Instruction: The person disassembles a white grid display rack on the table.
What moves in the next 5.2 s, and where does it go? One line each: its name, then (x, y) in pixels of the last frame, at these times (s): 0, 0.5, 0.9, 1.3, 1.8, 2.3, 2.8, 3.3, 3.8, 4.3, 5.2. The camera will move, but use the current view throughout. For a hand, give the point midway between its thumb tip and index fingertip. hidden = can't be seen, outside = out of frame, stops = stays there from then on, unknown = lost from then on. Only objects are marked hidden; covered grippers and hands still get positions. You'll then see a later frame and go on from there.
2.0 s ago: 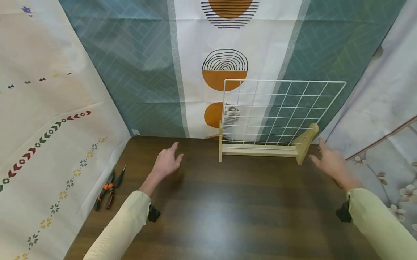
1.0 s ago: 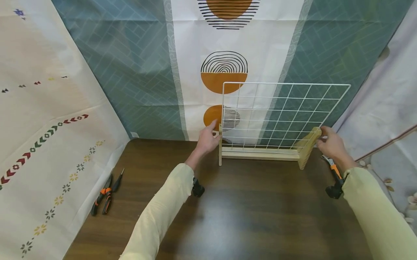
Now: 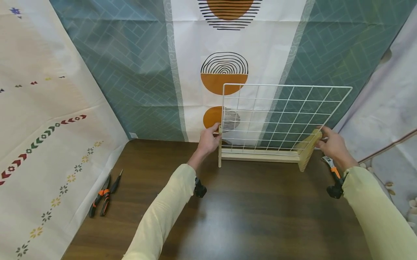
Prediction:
white wire grid panel: (273, 121) (273, 121) (272, 122) (270, 123) (268, 124) (265, 126) (262, 128) (259, 129) (254, 131) (252, 133) (244, 137)
wooden rack stand: (263, 155) (263, 156) (262, 157) (261, 158) (258, 160) (256, 161) (253, 163) (251, 165) (248, 167) (246, 168) (239, 171)
left hand: (220, 130) (220, 130) (219, 131) (217, 133) (213, 136) (210, 138) (207, 141) (205, 145) (201, 147) (197, 150) (190, 156)
right hand: (316, 134) (316, 134) (316, 135) (315, 136) (311, 137) (310, 138) (307, 140) (305, 141) (301, 141) (297, 142) (290, 142)

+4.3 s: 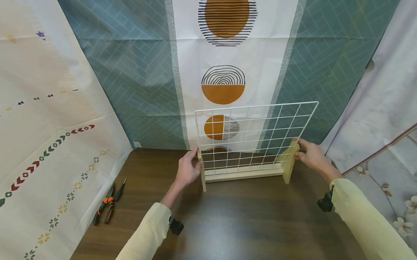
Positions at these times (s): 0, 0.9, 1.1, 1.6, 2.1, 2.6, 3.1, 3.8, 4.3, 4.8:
white wire grid panel: (250, 139) (243, 143) (242, 144) (238, 145) (234, 146) (230, 147) (227, 149) (223, 150) stops
wooden rack stand: (246, 173) (240, 176) (238, 177) (235, 178) (232, 180) (229, 181) (226, 182) (223, 183) stops
left hand: (199, 155) (192, 161) (191, 162) (187, 164) (183, 167) (179, 170) (176, 173) (171, 177) stops
right hand: (294, 146) (287, 147) (286, 147) (282, 148) (278, 148) (274, 149) (271, 148) (267, 148) (267, 147) (229, 163)

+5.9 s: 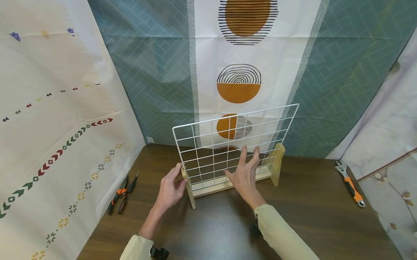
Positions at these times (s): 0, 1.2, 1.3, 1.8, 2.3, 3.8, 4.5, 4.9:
white wire grid panel: (235, 149) (236, 142) (235, 140) (236, 134) (237, 128) (238, 107) (245, 107) (258, 113)
right hand: (231, 158) (232, 151) (232, 150) (233, 145) (233, 140) (236, 123) (242, 124) (251, 130)

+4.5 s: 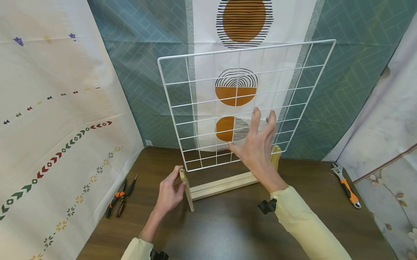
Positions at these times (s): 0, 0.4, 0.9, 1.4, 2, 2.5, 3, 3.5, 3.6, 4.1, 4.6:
white wire grid panel: (242, 110) (255, 115) (263, 123) (265, 128) (267, 135) (268, 139) (268, 142) (269, 144) stops
wooden rack stand: (231, 184) (229, 184) (227, 184) (224, 184) (222, 184) (220, 184) (219, 185) (217, 184) (216, 184) (213, 183) (211, 184)
left hand: (182, 175) (181, 177) (179, 179) (177, 182) (175, 185) (174, 187) (172, 190) (171, 192) (171, 192) (170, 193) (168, 196)
right hand: (239, 126) (248, 132) (255, 138) (257, 142) (260, 148) (261, 151) (261, 154) (262, 156) stops

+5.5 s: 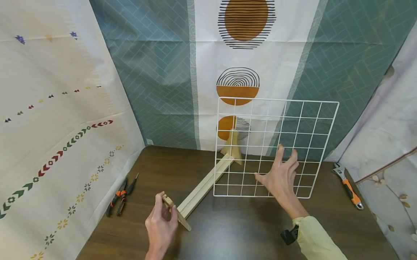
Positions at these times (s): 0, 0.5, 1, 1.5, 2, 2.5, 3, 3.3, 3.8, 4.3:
white wire grid panel: (271, 149) (270, 152) (271, 154) (271, 154) (271, 155) (269, 156) (268, 158) (265, 160) (262, 163) (261, 166)
wooden rack stand: (208, 185) (206, 186) (203, 186) (200, 185) (197, 185) (195, 184) stops
left hand: (166, 201) (166, 203) (165, 206) (163, 208) (162, 210) (161, 211) (162, 211) (163, 211) (166, 211) (170, 211)
right hand: (265, 160) (266, 162) (267, 164) (267, 165) (267, 166) (265, 166) (264, 168) (262, 170) (259, 172) (258, 175)

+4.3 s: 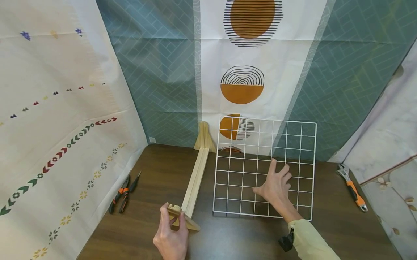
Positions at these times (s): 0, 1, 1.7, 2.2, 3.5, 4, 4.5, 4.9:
white wire grid panel: (265, 166) (264, 173) (263, 179) (260, 182) (255, 186) stops
right hand: (262, 175) (261, 181) (260, 186) (259, 188) (253, 191) stops

